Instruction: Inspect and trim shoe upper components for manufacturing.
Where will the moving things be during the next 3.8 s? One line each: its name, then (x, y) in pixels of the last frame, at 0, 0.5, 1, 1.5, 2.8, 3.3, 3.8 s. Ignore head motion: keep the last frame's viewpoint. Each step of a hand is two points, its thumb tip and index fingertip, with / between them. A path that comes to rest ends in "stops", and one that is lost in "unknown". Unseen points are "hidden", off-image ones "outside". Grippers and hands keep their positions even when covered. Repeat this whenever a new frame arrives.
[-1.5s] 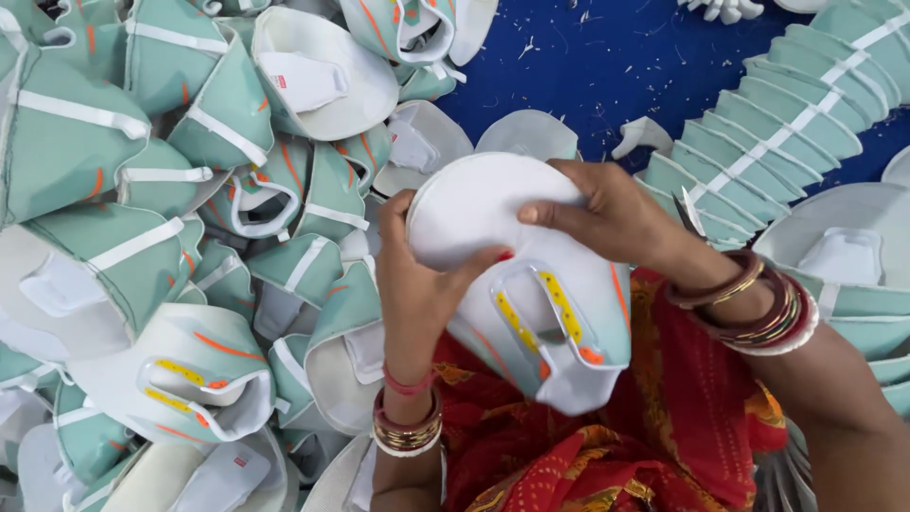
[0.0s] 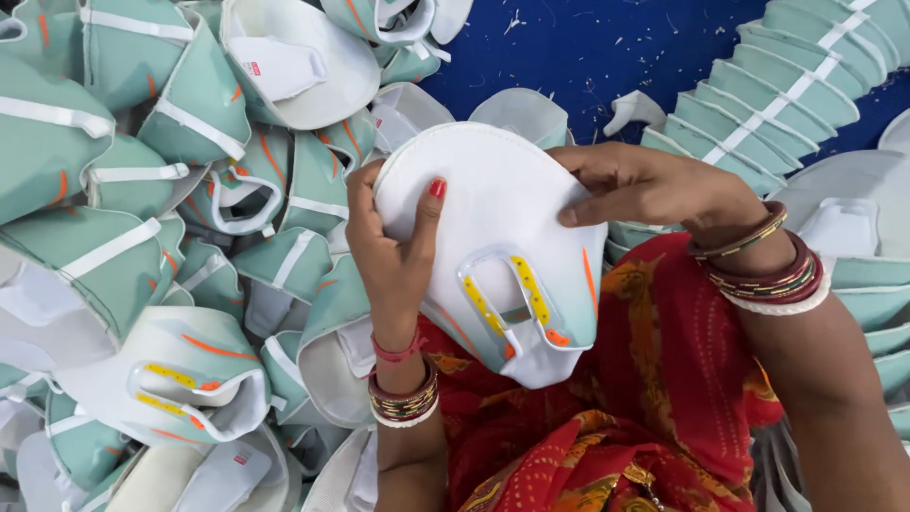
white and mint shoe upper: (491, 249) (485, 250) (484, 228) hidden hidden hidden hidden
white and mint shoe upper: hidden hidden hidden hidden (428, 193) (443, 148) (486, 175)
left hand: (438, 186)/(398, 167) (403, 179)/(380, 169) (352, 152)/(366, 138) (371, 243)/(346, 223) (291, 275)/(352, 194) (433, 205)/(425, 190) (415, 215)/(365, 163)
right hand: (559, 223)/(518, 186) (537, 202)/(516, 197) (605, 277)/(563, 250) outside (516, 101)/(493, 69) (546, 94)/(557, 44) (536, 137)/(502, 73)

